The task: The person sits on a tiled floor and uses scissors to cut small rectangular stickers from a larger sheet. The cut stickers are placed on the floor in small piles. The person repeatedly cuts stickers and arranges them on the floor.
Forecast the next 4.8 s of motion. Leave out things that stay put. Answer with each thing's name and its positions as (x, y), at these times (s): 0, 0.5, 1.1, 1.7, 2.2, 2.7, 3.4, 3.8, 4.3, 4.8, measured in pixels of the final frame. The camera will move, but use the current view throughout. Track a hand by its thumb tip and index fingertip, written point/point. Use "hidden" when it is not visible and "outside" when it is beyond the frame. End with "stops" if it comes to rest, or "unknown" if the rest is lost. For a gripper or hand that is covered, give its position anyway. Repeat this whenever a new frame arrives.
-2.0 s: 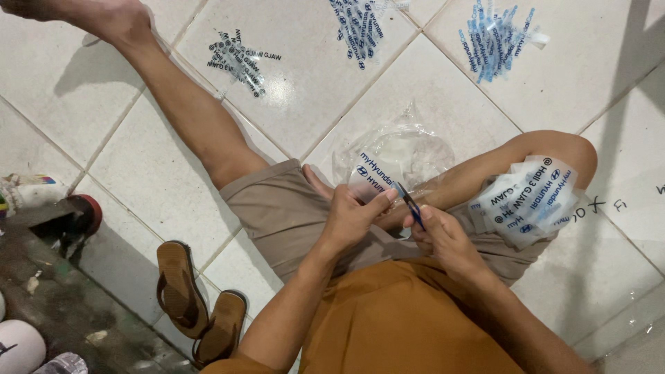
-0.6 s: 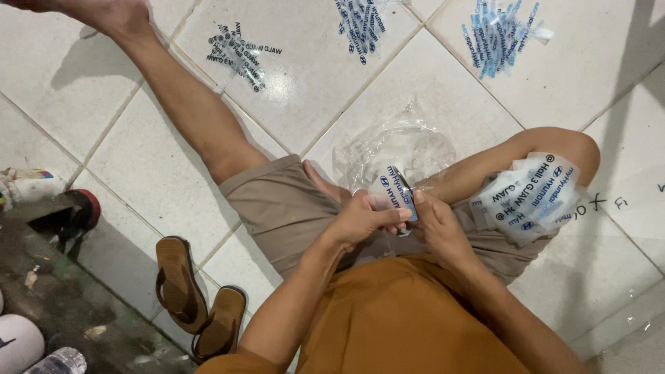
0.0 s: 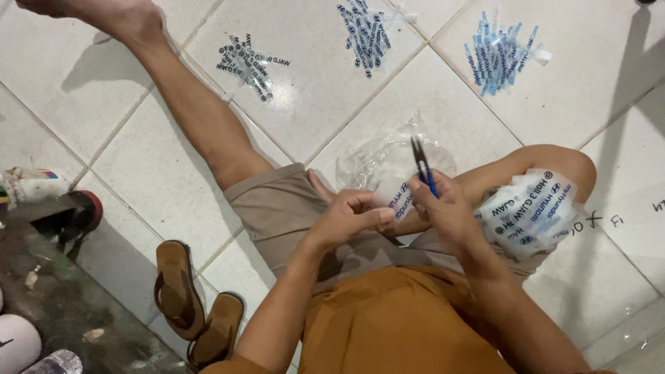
blue-handled thread snips: (425, 169) (421, 192) (415, 205) (416, 210) (411, 212) (406, 201) (417, 191) (420, 219) (413, 218) (412, 219)
clear two-line Hyundai sticker sheet: (396, 197) (372, 187) (382, 186) (385, 193) (392, 204) (396, 209) (395, 202) (383, 185) (386, 188) (388, 192)
left hand: (392, 215)/(396, 210) (394, 196)/(396, 202) (396, 199)/(400, 199) (390, 207)/(393, 208) (410, 222)/(409, 220) (412, 226)/(408, 227) (399, 224)/(397, 225) (386, 203)/(384, 205) (392, 206)/(390, 210) (392, 208)/(389, 211)
right hand: (411, 179)/(413, 191) (440, 188)/(405, 198) (432, 203)/(416, 229) (429, 207)/(421, 235) (421, 208)/(412, 235) (410, 198)/(397, 225) (407, 199)/(408, 203) (435, 220)/(420, 239) (426, 219)/(412, 242) (426, 219)/(413, 243)

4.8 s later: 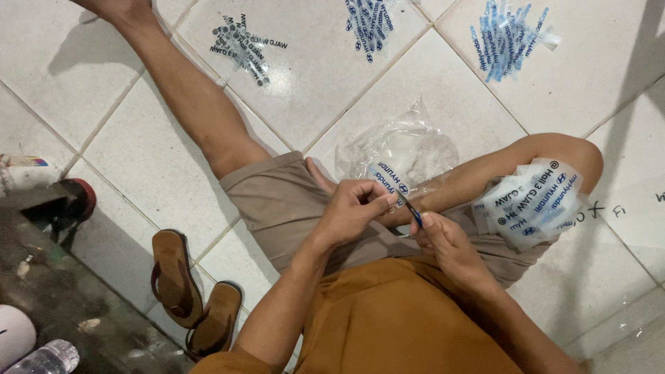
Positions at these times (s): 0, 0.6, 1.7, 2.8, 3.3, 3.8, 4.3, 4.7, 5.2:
blue-handled thread snips: (412, 211) (413, 211) (418, 189) (382, 25) (396, 32) (557, 23) outside outside (595, 233)
clear two-line Hyundai sticker sheet: (389, 183) (398, 192) (413, 190) (378, 34) (377, 31) (547, 15) hidden hidden hidden
left hand: (392, 199)/(390, 203) (412, 215)/(409, 218) (403, 177)/(400, 185) (370, 22)/(370, 27) (374, 31)/(373, 40) outside outside outside (481, 231)/(462, 244)
right hand: (427, 211)/(413, 236) (427, 210)/(410, 232) (433, 190)/(422, 217) (384, 13)/(376, 38) (388, 40)/(393, 50) (536, 28)/(535, 41) (664, 193)/(645, 188) (648, 227)/(625, 223) (570, 230)/(572, 222)

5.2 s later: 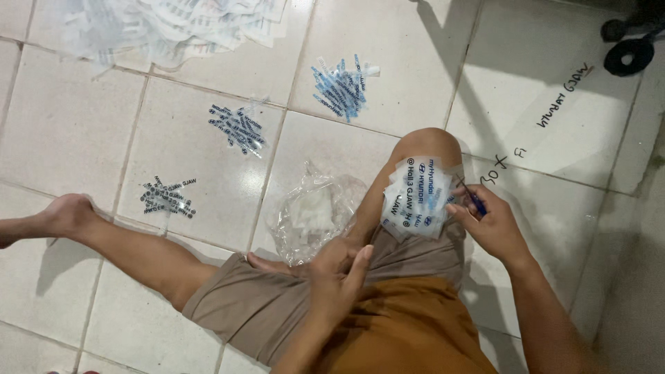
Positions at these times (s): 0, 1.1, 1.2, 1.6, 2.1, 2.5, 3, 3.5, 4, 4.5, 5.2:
blue-handled thread snips: (473, 197) (438, 151) (415, 169) (344, 214) (323, 237) (325, 237) (320, 247) (322, 246) (312, 242) (316, 237) (324, 257)
clear Hall 3 GJAW Hyundai sticker sheet: (424, 189) (388, 167) (359, 182) (288, 207) (272, 220) (280, 227) (289, 236) (298, 240) (309, 246) (314, 255) (276, 242)
left hand: (367, 252)/(362, 270) (381, 223)/(368, 178) (368, 213)/(365, 180) (312, 211)/(314, 212) (279, 234)/(293, 249) (288, 236)/(298, 254) (301, 248)/(306, 264) (313, 256)/(315, 269) (322, 258)/(323, 270) (328, 273)/(329, 278) (278, 259)/(286, 270)
right hand: (452, 206)/(455, 197) (404, 166)/(413, 165) (382, 182)/(392, 181) (348, 205)/(329, 219) (331, 237)/(323, 257) (335, 234)/(327, 257) (328, 241)/(323, 264) (326, 242)/(331, 268) (311, 237)/(315, 263) (312, 230)/(322, 248) (331, 253)/(332, 277)

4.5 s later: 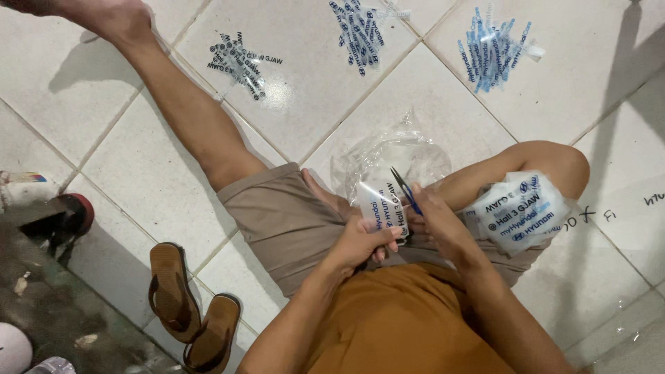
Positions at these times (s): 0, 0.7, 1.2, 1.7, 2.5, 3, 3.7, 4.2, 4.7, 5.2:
blue-handled thread snips: (406, 192) (411, 217) (394, 214) (386, 212) (324, 175) (249, 95) (261, 90) (328, 128) (351, 158) (350, 179)
clear Hall 3 GJAW Hyundai sticker sheet: (383, 206) (361, 175) (359, 179) (355, 181) (301, 161) (225, 91) (236, 115) (276, 123) (275, 136) (293, 140)
left hand: (401, 232)/(397, 237) (370, 195)/(370, 210) (369, 200)/(370, 210) (367, 201)/(368, 215) (316, 180)/(314, 194) (244, 101)/(249, 114) (248, 129)/(255, 139) (290, 140)/(299, 153) (298, 163)/(306, 172) (309, 171)/(316, 182)
right hand: (410, 183)/(402, 204) (424, 218)/(407, 239) (405, 223)/(393, 238) (396, 218)/(386, 237) (322, 169)/(321, 192) (248, 87)/(248, 107) (258, 104)/(266, 113) (317, 150)/(317, 148) (368, 159)/(347, 176) (363, 184)/(353, 203)

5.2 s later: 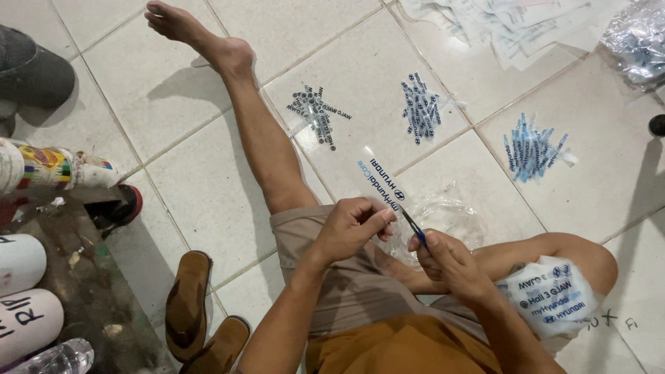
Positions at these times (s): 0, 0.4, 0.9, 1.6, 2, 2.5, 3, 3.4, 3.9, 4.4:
blue-handled thread snips: (415, 228) (415, 227) (417, 229) (419, 226) (419, 228) (418, 224) (412, 215) (411, 207) (475, 262) (480, 265)
clear Hall 3 GJAW Hyundai sticker sheet: (382, 184) (387, 188) (390, 194) (404, 209) (407, 214) (409, 222) (409, 222) (408, 226) (424, 244) (434, 248)
navy Hyundai logo sticker strip: hidden hidden hidden hidden hidden hidden hidden hidden (444, 244) (449, 261)
left hand: (391, 212)/(392, 223) (395, 216)/(395, 227) (399, 221)/(399, 234) (402, 225)/(401, 231) (400, 212)/(399, 224) (407, 220)/(407, 230) (411, 220)/(408, 234) (405, 221)/(399, 233) (432, 240)/(434, 249) (437, 247)/(440, 261)
right hand: (428, 235)/(411, 250) (427, 235)/(417, 255) (432, 242)/(412, 262) (433, 233)/(413, 251) (432, 238)/(418, 257) (436, 244)/(415, 256) (428, 225)/(414, 251) (429, 218)/(412, 247) (494, 262)/(496, 299) (499, 269)/(470, 282)

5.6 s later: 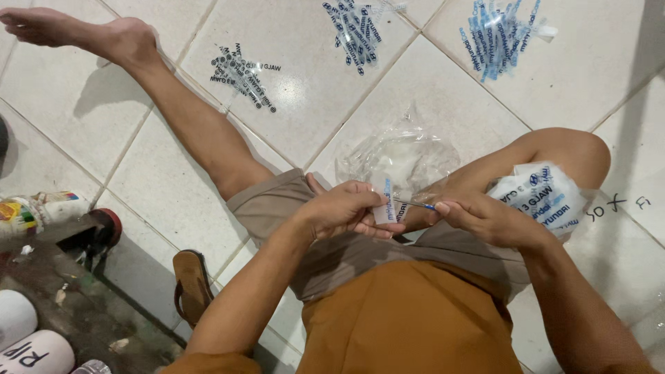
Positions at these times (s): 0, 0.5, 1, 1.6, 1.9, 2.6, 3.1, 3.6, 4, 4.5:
blue-handled thread snips: (421, 205) (429, 185) (401, 214) (401, 204) (403, 203) (405, 148) (382, 30) (450, 114) (411, 176) (426, 162)
clear Hall 3 GJAW Hyundai sticker sheet: (387, 199) (369, 183) (343, 191) (349, 194) (351, 195) (339, 188) (323, 172) (348, 171) (364, 176) (386, 228)
navy Hyundai logo sticker strip: (401, 212) (390, 191) (362, 169) (372, 175) (374, 175) (366, 162) (361, 30) hidden hidden hidden
left hand: (385, 204)/(394, 212) (371, 182)/(374, 193) (344, 184)/(332, 178) (351, 189)/(356, 192) (354, 189)/(359, 192) (332, 177)/(341, 182) (320, 171)/(327, 180) (346, 173)/(348, 177) (364, 179)/(364, 181) (388, 216)/(393, 203)
right hand: (436, 198)/(454, 228) (440, 179)/(444, 216) (411, 214)/(388, 222) (410, 205)/(385, 217) (411, 206)/(388, 212) (386, 161)/(390, 162) (370, 46)/(370, 56) (441, 125)/(436, 125) (396, 188)/(393, 187) (408, 183)/(405, 177)

